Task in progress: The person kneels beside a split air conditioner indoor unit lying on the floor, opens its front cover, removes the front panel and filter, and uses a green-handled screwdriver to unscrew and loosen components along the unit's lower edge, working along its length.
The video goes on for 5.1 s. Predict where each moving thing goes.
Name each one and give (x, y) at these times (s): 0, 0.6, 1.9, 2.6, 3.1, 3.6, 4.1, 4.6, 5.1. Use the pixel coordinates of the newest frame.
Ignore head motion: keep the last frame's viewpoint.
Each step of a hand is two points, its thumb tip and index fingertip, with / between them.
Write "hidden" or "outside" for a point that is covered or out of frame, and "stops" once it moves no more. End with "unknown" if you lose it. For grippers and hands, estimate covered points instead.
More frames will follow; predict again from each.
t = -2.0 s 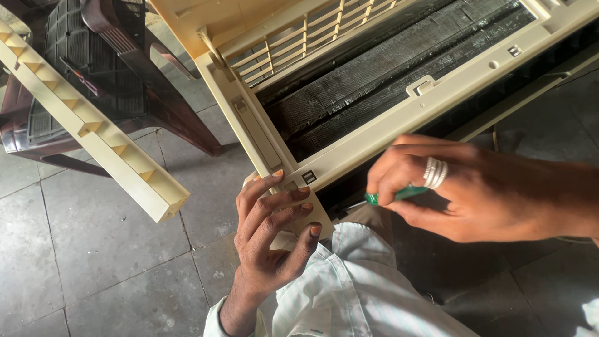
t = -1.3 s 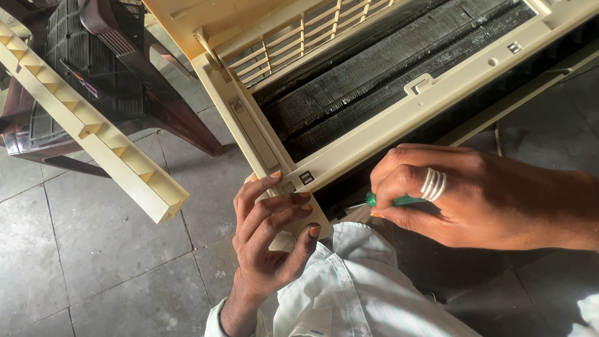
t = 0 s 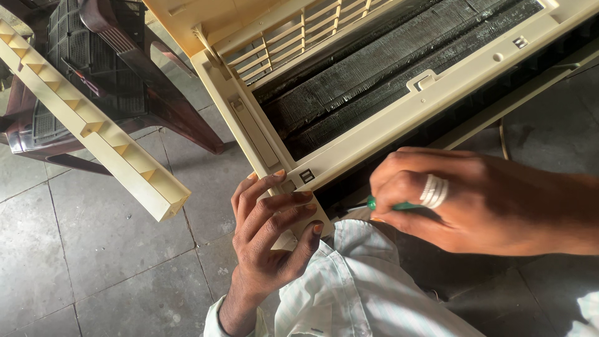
green-handled screwdriver: (376, 203) (509, 209) (460, 153) (455, 152) (448, 155) (441, 158) (481, 168) outside (571, 163)
left hand: (318, 222)/(313, 208) (339, 230)/(348, 197) (327, 206)/(331, 183) (327, 211)/(334, 188) (326, 212)/(332, 192) (330, 214)/(337, 182) (321, 211)/(336, 185) (317, 207)/(318, 198) (418, 173)/(421, 134)
right hand: (389, 234)/(386, 205) (527, 228)/outside (492, 137)/(501, 117) (485, 137)/(489, 118) (477, 139)/(481, 121) (471, 141)/(477, 125) (518, 154)/(526, 137) outside outside

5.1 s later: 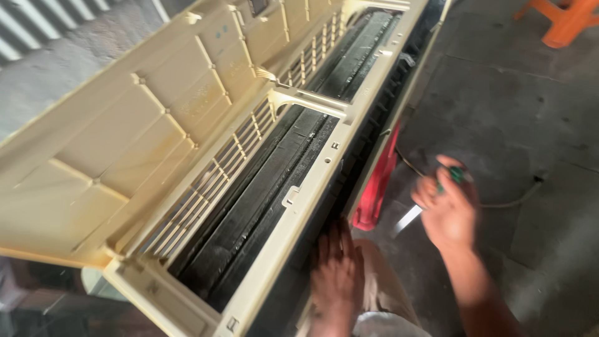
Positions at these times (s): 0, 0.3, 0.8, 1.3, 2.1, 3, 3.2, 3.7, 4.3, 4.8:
green-handled screwdriver: (434, 191) (409, 139) (435, 75) (414, 68) (412, 78) (426, 83) (425, 76) hidden hidden (390, 89)
left hand: (359, 251)/(339, 222) (354, 241)/(341, 217) (383, 172)/(368, 157) (385, 158)/(373, 151) (386, 157)/(374, 150) (383, 157)/(375, 157) (383, 156)/(377, 157) (390, 145)/(383, 143) (385, 155)/(381, 154) (386, 149)/(382, 145)
right hand: (444, 175)/(443, 161) (430, 120)/(404, 132) (458, 42)/(435, 75) (419, 44)/(412, 74) (417, 57)/(410, 88) (460, 69)/(446, 83) (436, 67)/(438, 84) (439, 56)/(435, 79) (403, 87)/(404, 104) (399, 74)/(386, 87)

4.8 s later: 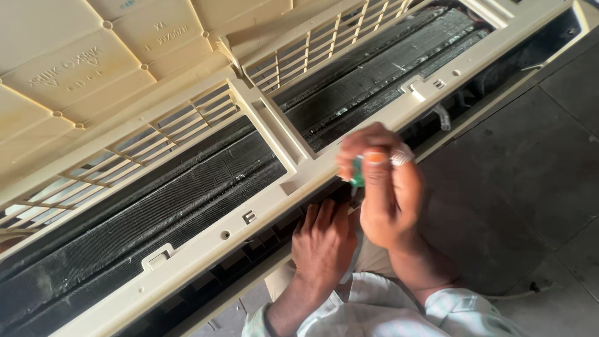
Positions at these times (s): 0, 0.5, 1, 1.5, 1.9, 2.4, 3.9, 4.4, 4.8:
green-handled screwdriver: (357, 178) (359, 179) (361, 179) (363, 180) hidden hidden (387, 196) (376, 188) (368, 182)
left hand: (347, 216)/(346, 209) (355, 211)/(344, 212) (346, 218)/(339, 222) (353, 221)/(343, 212) (345, 226)/(342, 209) (350, 224)/(343, 211) (350, 222)/(340, 210) (352, 221)/(341, 215) (345, 221)/(340, 208)
right hand: (378, 168)/(359, 166) (397, 166)/(396, 190) (394, 187)/(395, 210) (385, 165)/(361, 178) (408, 168)/(384, 185) (389, 167)/(385, 198) (411, 207)/(404, 220) (410, 182)/(397, 208) (389, 176)/(356, 172)

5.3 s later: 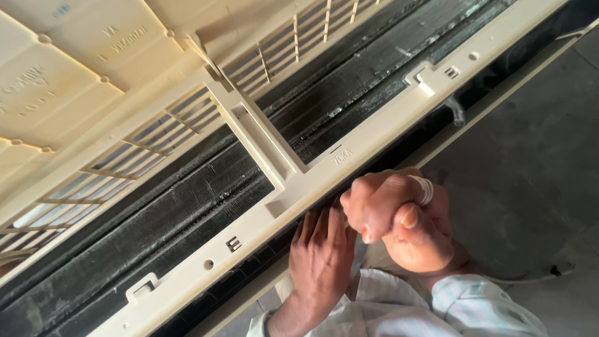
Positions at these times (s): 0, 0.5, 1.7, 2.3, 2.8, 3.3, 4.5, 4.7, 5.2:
green-handled screwdriver: (371, 197) (375, 192) (375, 194) (370, 186) (375, 177) (365, 179) (362, 197) (370, 189) (378, 198)
left hand: (349, 224)/(339, 217) (355, 221)/(344, 211) (361, 221)/(339, 211) (358, 223)/(339, 206) (358, 223)/(338, 214) (365, 227)/(337, 205) (358, 229)/(342, 202) (362, 231)/(342, 210) (353, 228)/(339, 211)
right hand: (413, 209)/(381, 229) (379, 154)/(374, 186) (395, 194)/(385, 161) (388, 176)/(363, 161) (379, 185)/(359, 163) (374, 188)/(349, 167) (371, 211)/(352, 185) (401, 192)/(359, 185) (387, 204)/(361, 210)

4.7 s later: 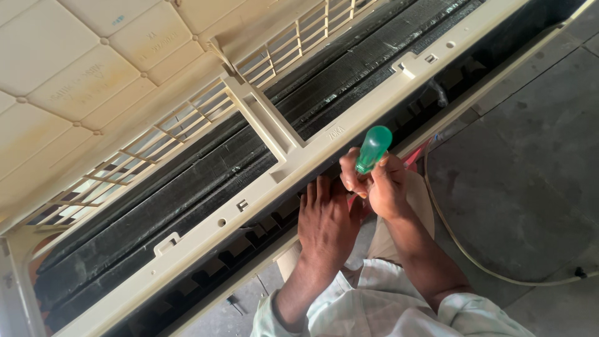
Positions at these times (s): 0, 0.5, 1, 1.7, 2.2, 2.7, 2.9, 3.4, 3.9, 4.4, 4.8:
green-handled screwdriver: (365, 163) (374, 174) (389, 170) (528, 189) outside (570, 31) (536, 48) (518, 53) (583, 16) outside outside
small metal screw: hidden hidden hidden hidden hidden hidden (438, 180) (528, 145) hidden hidden hidden
left hand: (363, 210)/(344, 191) (354, 207)/(342, 192) (361, 202)/(340, 183) (358, 213)/(355, 201) (348, 206)/(353, 190) (349, 203)/(342, 192) (435, 192)/(423, 182) (531, 168)/(501, 128) (522, 197)/(502, 168) (512, 185)/(502, 162) (559, 67)/(554, 36)
right hand: (391, 163)/(356, 162) (382, 178)/(360, 186) (399, 165)/(376, 185) (535, 179)/(489, 208) outside/(598, 117) (561, 42)/(546, 36) (532, 52)/(520, 47) (516, 60)/(503, 59) (584, 25)/(562, 20) outside outside

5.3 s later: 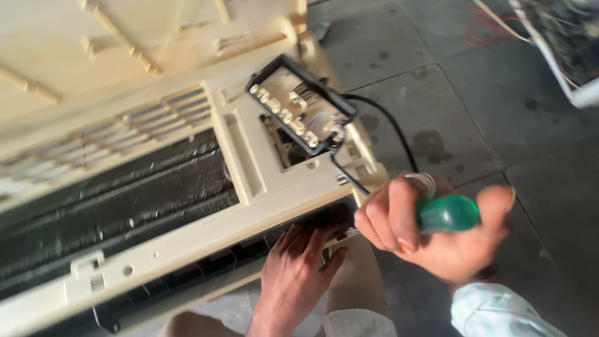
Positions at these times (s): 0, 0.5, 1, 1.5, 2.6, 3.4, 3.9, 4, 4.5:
green-handled screwdriver: (426, 216) (392, 233) (417, 222) (434, 242) (443, 249) (368, 233) (391, 227) (404, 228) (397, 254)
left hand: (345, 251)/(333, 226) (342, 255)/(336, 230) (340, 255)/(339, 230) (336, 253)/(336, 232) (329, 259)/(342, 236) (336, 245)/(342, 225) (331, 249)/(340, 227) (330, 248)/(340, 227) (326, 252)/(337, 231)
right hand: (508, 203)/(415, 243) (435, 228)/(388, 248) (470, 211)/(411, 235) (493, 232)/(423, 256) (513, 243)/(427, 259) (388, 235)/(389, 216) (420, 230)/(399, 220) (432, 228)/(412, 220) (461, 284)/(424, 263)

